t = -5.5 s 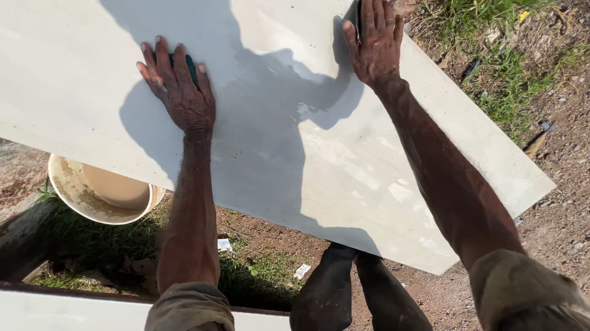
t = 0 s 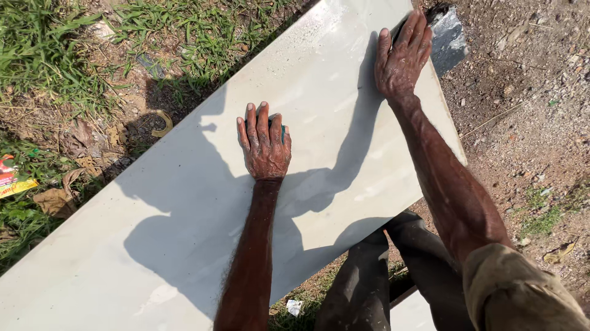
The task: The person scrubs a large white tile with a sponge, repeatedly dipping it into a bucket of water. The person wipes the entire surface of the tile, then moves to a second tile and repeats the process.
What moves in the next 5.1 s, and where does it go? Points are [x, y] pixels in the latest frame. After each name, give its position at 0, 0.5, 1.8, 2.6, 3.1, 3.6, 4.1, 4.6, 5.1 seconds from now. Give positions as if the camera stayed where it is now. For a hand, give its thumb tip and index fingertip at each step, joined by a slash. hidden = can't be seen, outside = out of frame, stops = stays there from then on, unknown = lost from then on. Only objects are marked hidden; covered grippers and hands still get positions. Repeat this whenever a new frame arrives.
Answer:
teal sponge: [275, 132] [276, 134] [275, 134] [272, 133] [272, 133] [277, 134] [289, 137] [420, 159] [343, 129]
dark gray sandpaper pad: [398, 33] [394, 24] [402, 48] [399, 72] [397, 83] [402, 104] [402, 113] [428, 165] [437, 163]
left hand: [288, 116]/[279, 98] [287, 117]/[278, 99] [284, 116]/[278, 100] [281, 115]/[276, 98] [281, 111]/[280, 93] [292, 106]/[282, 89] [302, 107]/[295, 91] [432, 143]/[439, 130] [360, 104]/[371, 91]
right hand: [379, 1]/outside [376, 13]/outside [380, 26]/[413, 6] unknown

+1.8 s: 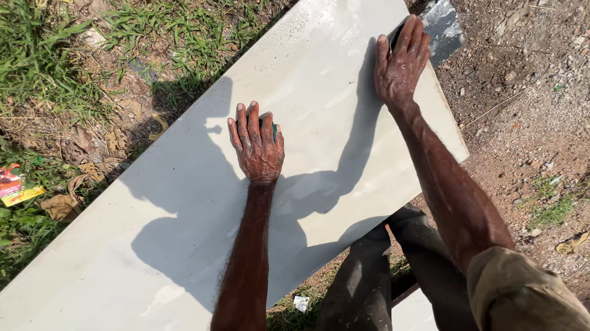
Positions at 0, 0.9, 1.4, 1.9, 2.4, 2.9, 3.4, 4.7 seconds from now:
teal sponge: [269, 131] [266, 131] [265, 131] [270, 132] [281, 135] [419, 151] [337, 124] [336, 125]
dark gray sandpaper pad: [397, 37] [396, 62] [395, 74] [402, 95] [402, 105] [430, 157] [439, 154] [435, 153]
left hand: [278, 113]/[269, 97] [274, 112]/[267, 95] [274, 109]/[271, 90] [284, 103]/[273, 86] [292, 103]/[285, 87] [431, 134]/[437, 121] [353, 98]/[364, 83] [352, 101]/[361, 85]

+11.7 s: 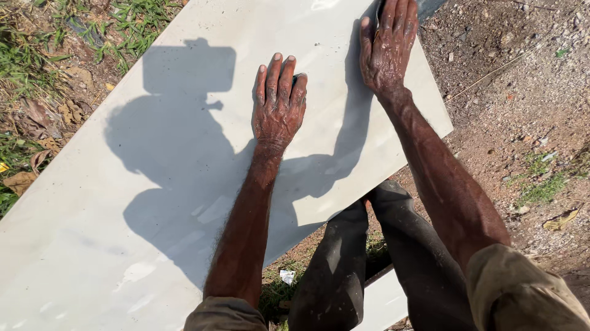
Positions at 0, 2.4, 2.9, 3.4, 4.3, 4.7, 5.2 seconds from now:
dark gray sandpaper pad: [382, 13] hidden hidden [395, 29] [394, 81] [390, 75] [384, 30]
left hand: [312, 69]/[313, 52] [298, 79]/[299, 68] [304, 78]/[305, 66] [308, 74]/[309, 56] [301, 68]/[309, 50] [311, 66]/[320, 43] [305, 76]/[306, 55]

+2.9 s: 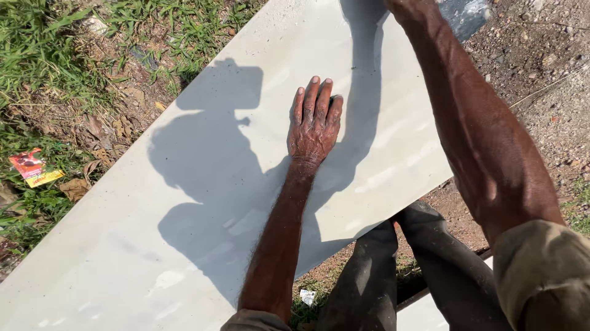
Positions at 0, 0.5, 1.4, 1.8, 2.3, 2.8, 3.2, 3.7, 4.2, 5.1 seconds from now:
teal sponge: hidden [328, 107] [325, 113] [330, 112] [322, 108] [326, 104] [336, 128] [385, 257] [332, 297] [216, 285]
dark gray sandpaper pad: hidden [431, 55] [428, 104] [423, 98] [420, 56] [427, 51] [494, 152] [429, 251] [335, 288] [209, 291]
left hand: [338, 101]/[340, 89] [343, 97]/[345, 81] [337, 92]/[346, 76] [346, 91]/[357, 70] [339, 99]/[342, 80] [348, 90]/[350, 72] [344, 113]/[358, 96] [400, 257]/[393, 249] [328, 299]/[335, 284] [208, 288]/[218, 281]

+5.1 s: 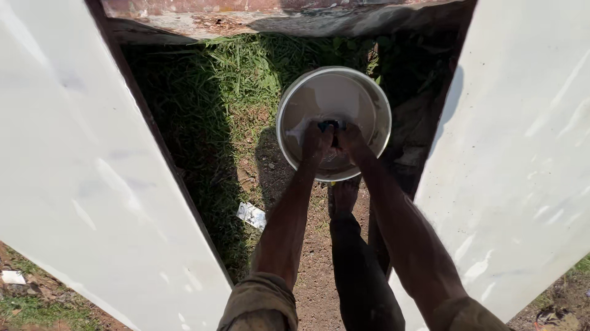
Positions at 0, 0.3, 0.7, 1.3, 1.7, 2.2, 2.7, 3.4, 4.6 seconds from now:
teal sponge: [325, 126] [312, 129] [414, 112] hidden hidden hidden hidden hidden hidden
dark gray sandpaper pad: [337, 131] [340, 129] [483, 54] outside outside outside outside hidden hidden
left hand: [334, 120]/[322, 121] [326, 125]/[322, 120] [431, 107]/[428, 91] [527, 109]/[527, 75] [521, 108]/[518, 85] [520, 110]/[513, 96] [520, 109]/[516, 90] [516, 114]/[512, 96] [513, 114]/[510, 97]
right hand: [324, 123]/[327, 122] [328, 131]/[334, 124] [470, 71]/[482, 24] outside outside outside outside outside [489, 1]/outside

